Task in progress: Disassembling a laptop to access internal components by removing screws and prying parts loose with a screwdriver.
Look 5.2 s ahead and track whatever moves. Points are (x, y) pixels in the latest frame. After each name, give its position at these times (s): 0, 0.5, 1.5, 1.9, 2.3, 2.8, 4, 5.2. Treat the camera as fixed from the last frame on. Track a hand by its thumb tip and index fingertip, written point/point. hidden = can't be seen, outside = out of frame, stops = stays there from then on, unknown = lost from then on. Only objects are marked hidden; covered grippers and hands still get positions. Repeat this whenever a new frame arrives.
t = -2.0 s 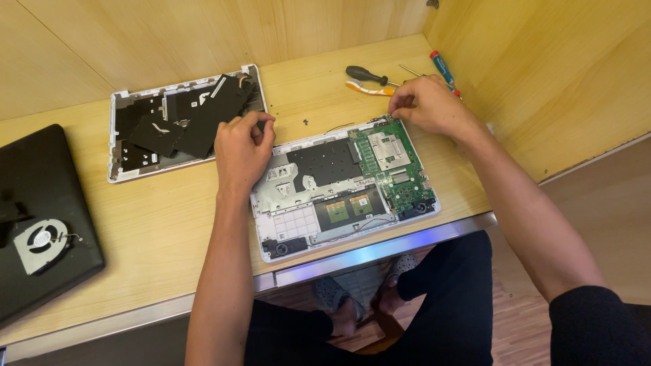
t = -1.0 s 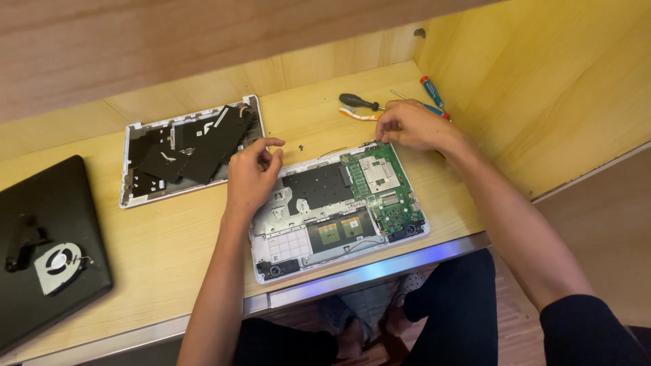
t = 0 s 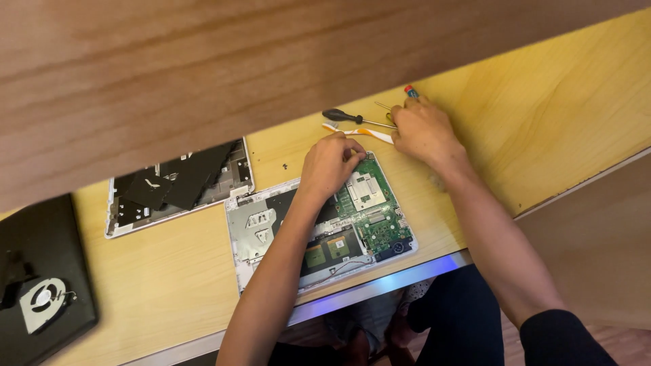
black-handled screwdriver: (359, 120) (351, 130) (381, 99) (390, 99) (388, 93) (387, 93) (371, 93) (368, 103)
left hand: (361, 158)/(362, 155) (364, 149)/(358, 150) (325, 145)/(321, 149) (367, 152)/(366, 146) (368, 155)/(371, 152) (369, 155)/(371, 150) (372, 156)/(369, 151) (375, 157)/(367, 150)
right hand: (395, 133)/(399, 126) (390, 131)/(391, 131) (370, 121)/(359, 122) (366, 124)/(357, 118) (365, 132)/(364, 122) (364, 132)/(362, 129) (367, 138)/(358, 133) (356, 143)/(355, 133)

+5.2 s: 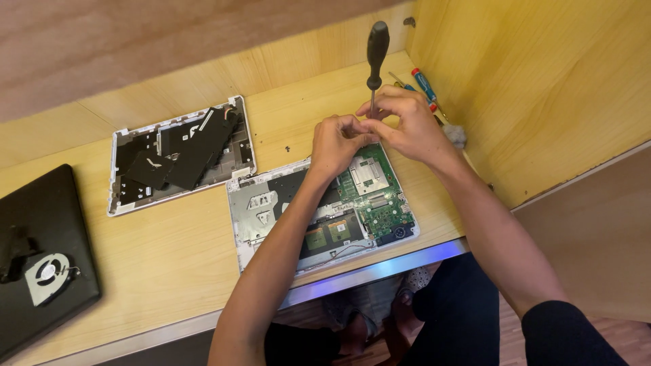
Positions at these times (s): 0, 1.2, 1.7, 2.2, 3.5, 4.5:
black-handled screwdriver: (374, 81) (356, 87) (401, 57) (430, 49) (378, 64) (367, 93)
left hand: (379, 140)/(372, 131) (375, 139)/(365, 136) (366, 143)/(373, 137) (375, 140)/(368, 137) (372, 143)/(367, 141) (325, 121)/(319, 125)
right hand: (361, 122)/(360, 113) (359, 131)/(358, 119) (382, 109)/(379, 103) (395, 92)/(393, 89) (407, 90)/(396, 96) (395, 127)/(397, 121)

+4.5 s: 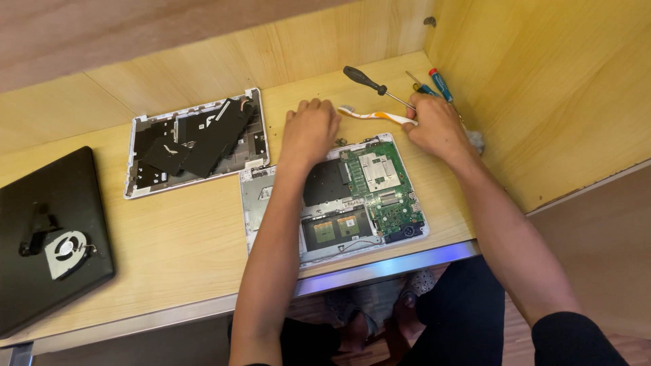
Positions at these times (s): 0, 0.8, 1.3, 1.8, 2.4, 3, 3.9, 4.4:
black-handled screwdriver: (381, 89) (377, 97) (376, 98) (374, 104) (378, 93) (369, 102) (366, 102) (375, 87)
left hand: (338, 117)/(331, 120) (346, 139)/(345, 131) (387, 143)/(391, 141) (379, 142)/(386, 139) (377, 153)/(385, 147) (378, 151)/(383, 137) (338, 119)/(346, 112) (326, 134)/(330, 129)
right hand: (408, 125)/(410, 120) (407, 127)/(410, 123) (407, 126)/(409, 125) (407, 128)/(409, 127) (408, 122)/(412, 122) (393, 135)/(401, 132) (388, 139)/(399, 132) (392, 120)/(403, 123)

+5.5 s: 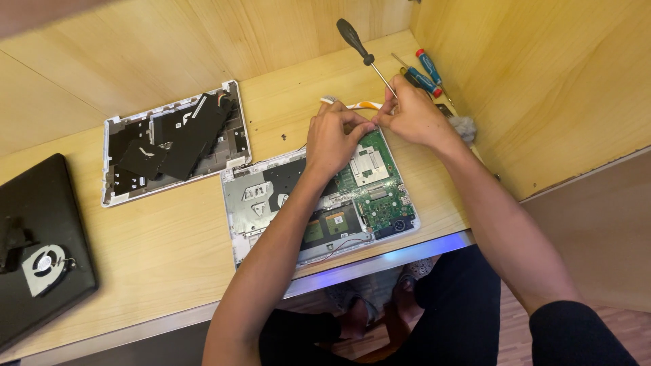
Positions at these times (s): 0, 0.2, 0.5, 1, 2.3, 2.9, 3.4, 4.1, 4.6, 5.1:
black-handled screwdriver: (368, 60) (367, 60) (363, 64) (362, 67) (351, 77) (359, 70) (361, 67) (368, 61) (370, 58) (372, 56)
left hand: (373, 126)/(370, 126) (369, 120)/(368, 119) (365, 118)/(363, 110) (350, 117)/(351, 99) (353, 121)/(355, 102) (354, 123)/(356, 105) (355, 124)/(359, 108) (361, 126)/(371, 114) (354, 133)/(372, 116) (356, 133)/(375, 118)
right hand: (381, 119)/(387, 103) (377, 126)/(386, 104) (374, 132)/(382, 109) (373, 132)/(383, 112) (371, 131)/(381, 117) (373, 122)/(384, 113) (374, 116)/(387, 108) (374, 108)/(392, 103) (384, 108)/(393, 104) (389, 104)/(395, 102)

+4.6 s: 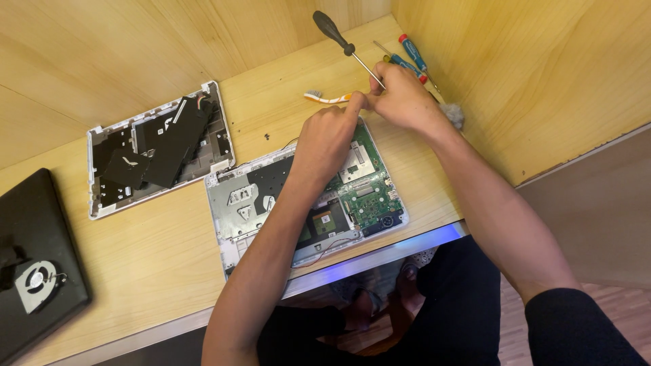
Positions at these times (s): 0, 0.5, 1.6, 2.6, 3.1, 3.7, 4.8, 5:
black-handled screwdriver: (349, 49) (351, 46) (355, 36) (355, 35) (356, 34) (356, 31) (381, 35) (377, 36)
right hand: (367, 100)/(377, 95) (373, 95)/(379, 92) (365, 92)/(380, 86) (365, 90)/(380, 85) (364, 90)/(380, 86) (367, 75)/(382, 87) (359, 74)/(360, 93) (356, 76)/(360, 95)

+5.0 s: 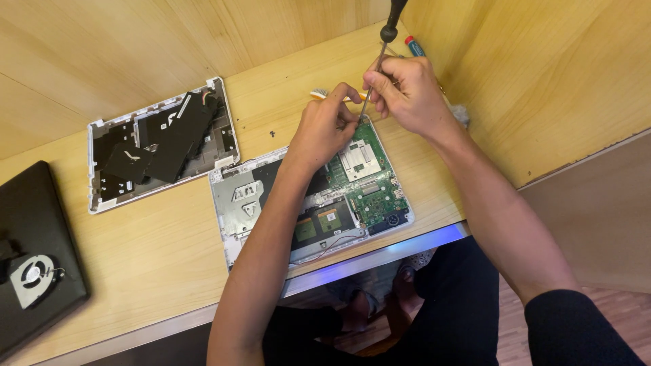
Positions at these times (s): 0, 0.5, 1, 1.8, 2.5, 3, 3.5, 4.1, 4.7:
black-handled screwdriver: (388, 35) (383, 29) (379, 34) (363, 42) (373, 43) (359, 50) (354, 46) (357, 54) (359, 53)
left hand: (351, 124)/(356, 104) (354, 125)/(358, 105) (354, 124)/(357, 105) (364, 109)/(374, 110) (363, 109)/(372, 99) (366, 114)/(371, 107) (359, 111)/(368, 106) (368, 114)/(362, 108) (366, 112)/(372, 111)
right hand: (365, 73)/(368, 93) (363, 70)/(366, 89) (358, 77)/(368, 94) (358, 89)/(348, 87) (353, 91)/(352, 91) (351, 97)/(345, 85) (340, 96)/(361, 94) (341, 101)/(345, 94) (350, 100)/(352, 93)

